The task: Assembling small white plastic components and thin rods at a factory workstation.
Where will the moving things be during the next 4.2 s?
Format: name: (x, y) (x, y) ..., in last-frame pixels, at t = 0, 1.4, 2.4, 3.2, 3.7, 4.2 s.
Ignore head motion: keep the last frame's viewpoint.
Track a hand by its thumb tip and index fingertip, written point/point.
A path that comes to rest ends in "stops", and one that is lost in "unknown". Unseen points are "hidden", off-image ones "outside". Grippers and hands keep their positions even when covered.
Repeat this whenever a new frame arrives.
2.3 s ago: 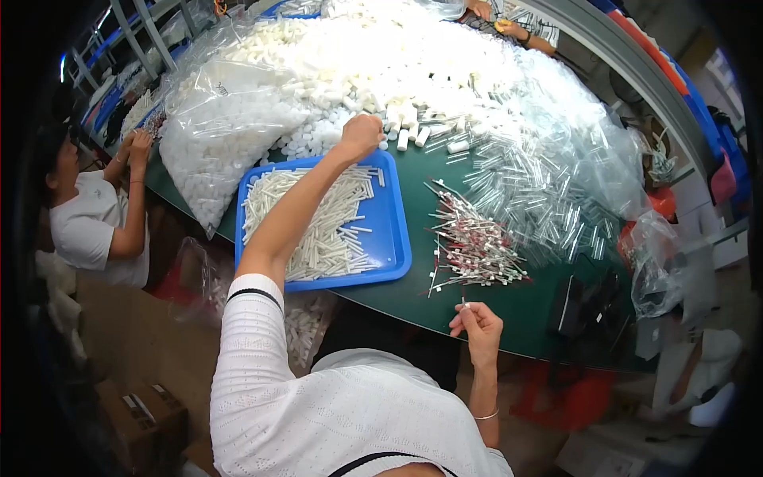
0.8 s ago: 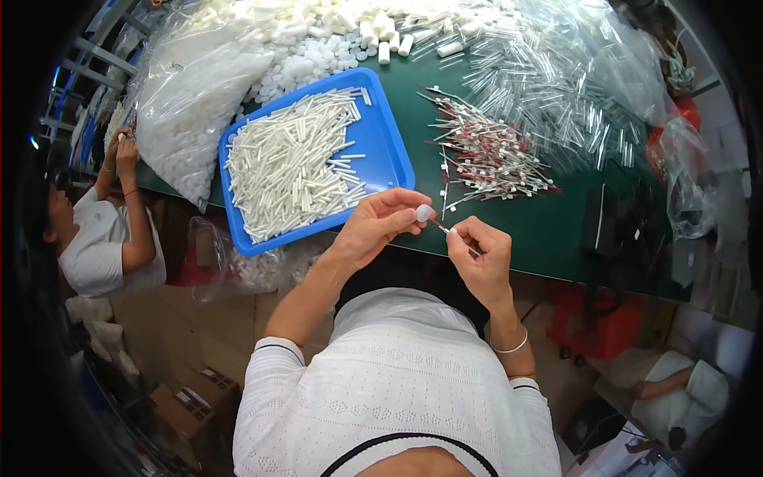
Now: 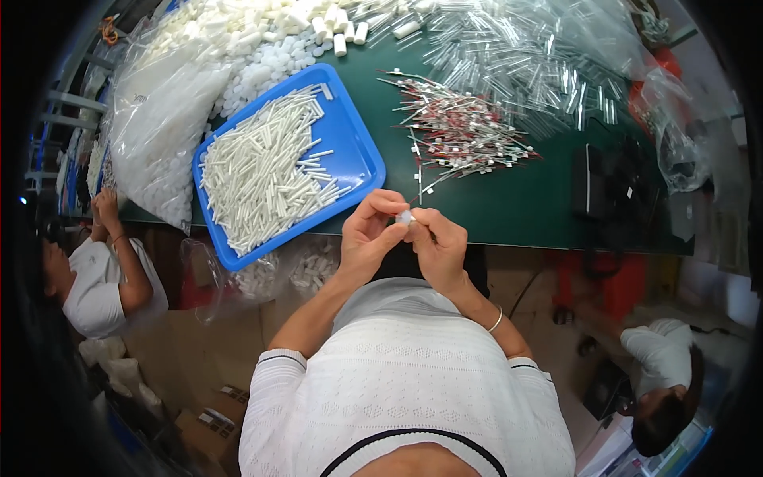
translucent round cap: (405, 217) (447, 203) (422, 225) (471, 199) (435, 201) (472, 217)
thin white sleeve: hidden hidden (407, 232) (449, 199) (412, 200) (450, 215)
white foam cylinder: hidden hidden hidden (319, 45) (399, 207) (439, 223)
left hand: (403, 230)/(401, 211) (395, 206)/(398, 198) (400, 237)/(407, 212) (317, 57)/(307, 60) (392, 213)/(403, 197) (413, 228)/(428, 210)
right hand: (407, 223)/(406, 218) (447, 213)/(443, 193) (420, 231)/(420, 225) (471, 206)/(466, 189) (437, 207)/(424, 195) (486, 220)/(465, 209)

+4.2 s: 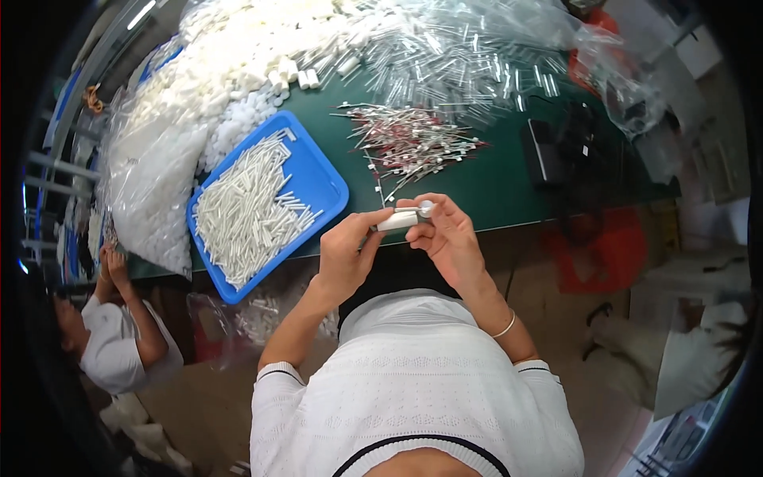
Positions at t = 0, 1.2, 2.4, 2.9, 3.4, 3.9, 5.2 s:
translucent round cap: (426, 207) hidden hidden (407, 228) (401, 235) (392, 219) hidden
white foam cylinder: (399, 221) (395, 200) (380, 230) (390, 231) (387, 239) (390, 239) hidden
left hand: (378, 231)/(385, 210) (332, 82)/(324, 80) (378, 229)/(386, 231) (397, 239)/(392, 225) (398, 248)/(392, 233) (375, 216)/(401, 252) (289, 228)/(295, 228)
right hand: (438, 206)/(418, 202) (406, 206)/(406, 193) (396, 236)/(389, 226) (408, 230)/(401, 220) (405, 241)/(396, 227) (396, 264)/(403, 214) (405, 185)/(398, 182)

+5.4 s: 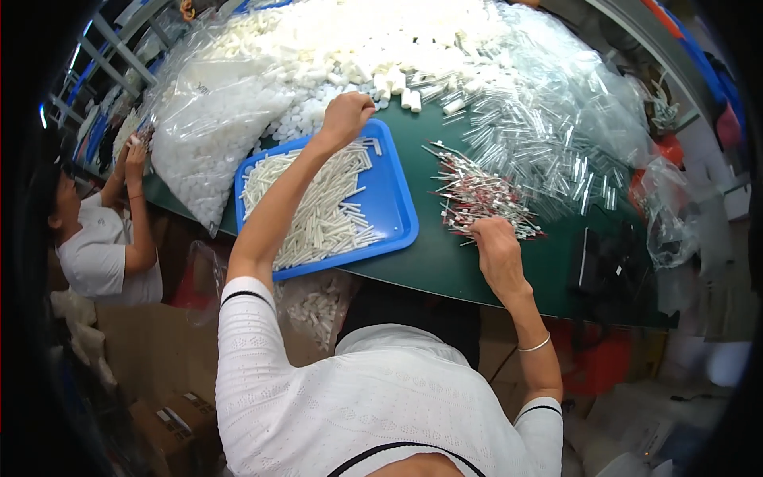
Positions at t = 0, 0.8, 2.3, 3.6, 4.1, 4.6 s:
red and white wired rod: hidden (464, 267) (451, 304) (461, 258) (458, 252) (459, 249)
translucent round cap: hidden (450, 255) (446, 289) (480, 253) stops
thin white sleeve: hidden hidden hidden (398, 210) (434, 252) (430, 247)
left hand: (373, 112)/(372, 111) (450, 258)/(457, 247) (445, 289)/(453, 278) (401, 218)/(402, 208) (432, 258)/(436, 251) (434, 253)/(438, 245)
right hand: (480, 234)/(477, 227) (476, 273)/(471, 276) (449, 289)/(441, 284) (482, 257)/(479, 241) (489, 261)/(480, 238) (486, 263)/(479, 242)

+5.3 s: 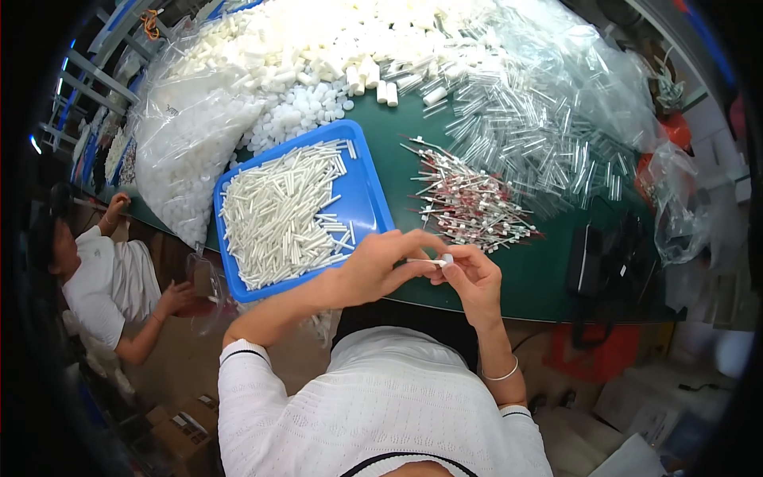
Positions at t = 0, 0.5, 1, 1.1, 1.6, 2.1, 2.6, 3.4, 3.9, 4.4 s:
translucent round cap: (447, 260) (464, 277) (462, 276) (470, 285) (445, 288) (437, 288) hidden hidden hidden hidden
thin white sleeve: (423, 261) (439, 282) (448, 283) (450, 283) hidden hidden hidden hidden hidden hidden
white foam cylinder: hidden (382, 97) (435, 276) (440, 286) (420, 287) (413, 291) (404, 276) hidden hidden (458, 266)
left hand: (429, 267)/(440, 248) (382, 105)/(372, 99) (421, 283)/(425, 269) (427, 287)/(429, 285) (400, 292)/(405, 279) (393, 299)/(403, 288) (388, 281)/(396, 272) (387, 283)/(389, 270) (402, 308)/(401, 296) (395, 199)/(398, 191)
right hand: (447, 263)/(442, 252) (466, 284)/(466, 265) (471, 280)/(457, 267) (485, 287)/(467, 275) (455, 286)/(441, 274) (430, 294)/(431, 273) (427, 284)/(424, 269) (413, 273)/(416, 263) (425, 287)/(426, 275) (455, 271)/(459, 261)

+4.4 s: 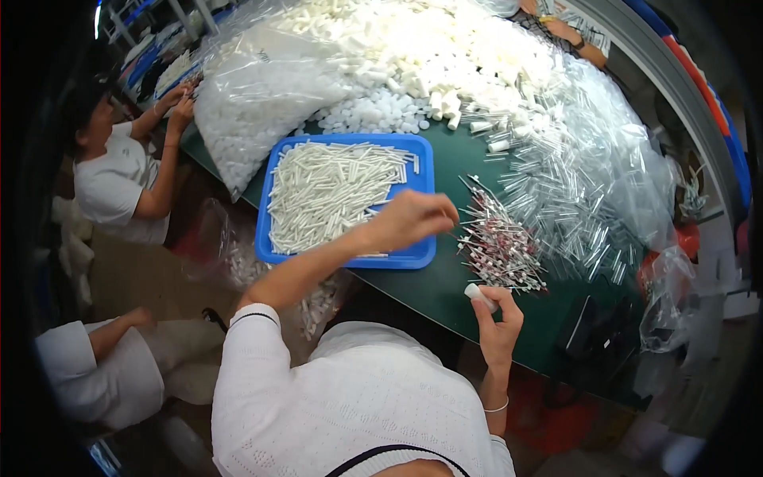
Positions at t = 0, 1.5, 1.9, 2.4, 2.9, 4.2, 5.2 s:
white foam cylinder: (478, 295) (451, 291) (452, 287) (451, 289) (451, 291) (451, 304) (449, 300)
clear plastic tube: hidden (437, 285) (444, 284) hidden hidden hidden (444, 301)
left hand: (446, 221)/(450, 215) (444, 289)/(453, 281) (450, 292)/(447, 294) (446, 295)/(440, 306) (449, 286)/(450, 296) (450, 309)/(451, 303) (451, 290)/(451, 307)
right hand: (474, 298)/(480, 291) (454, 300)/(462, 289) (453, 302)/(458, 293) (443, 305)/(450, 304) (454, 302)/(454, 289) (457, 310)/(454, 302) (465, 297)/(456, 289)

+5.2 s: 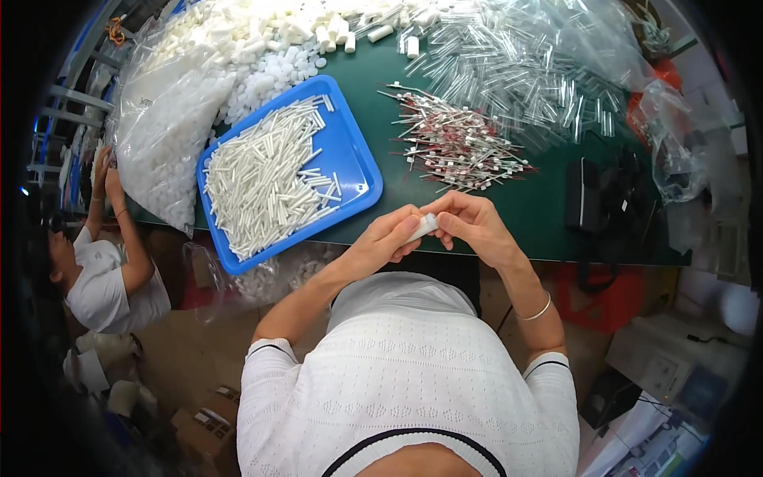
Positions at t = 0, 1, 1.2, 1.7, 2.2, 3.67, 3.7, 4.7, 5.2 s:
translucent round cap: (432, 221) (429, 236) (428, 233) (409, 206) (414, 220) hidden hidden hidden hidden
white foam cylinder: (421, 228) (415, 238) (412, 236) (407, 226) (411, 240) hidden hidden hidden hidden
clear bag of assembled cylinders: (308, 266) (308, 266) (308, 266) (308, 266) (308, 266) (308, 266) (309, 290) (302, 296) (298, 306)
left hand: (416, 216)/(429, 233) (419, 248)/(415, 232) (420, 245)/(412, 228) (404, 216)/(429, 206) (406, 229)/(426, 231) (345, 277)/(340, 277) (347, 277)/(345, 279) (281, 334)/(276, 338) (284, 355)/(292, 360)
right hand: (436, 218)/(424, 213) (430, 233)/(422, 230) (426, 233)/(415, 221) (413, 253)/(418, 198) (416, 252)/(418, 214) (471, 185)/(469, 179) (468, 185)/(467, 178) (325, 242)/(325, 241) (315, 241)/(316, 240)

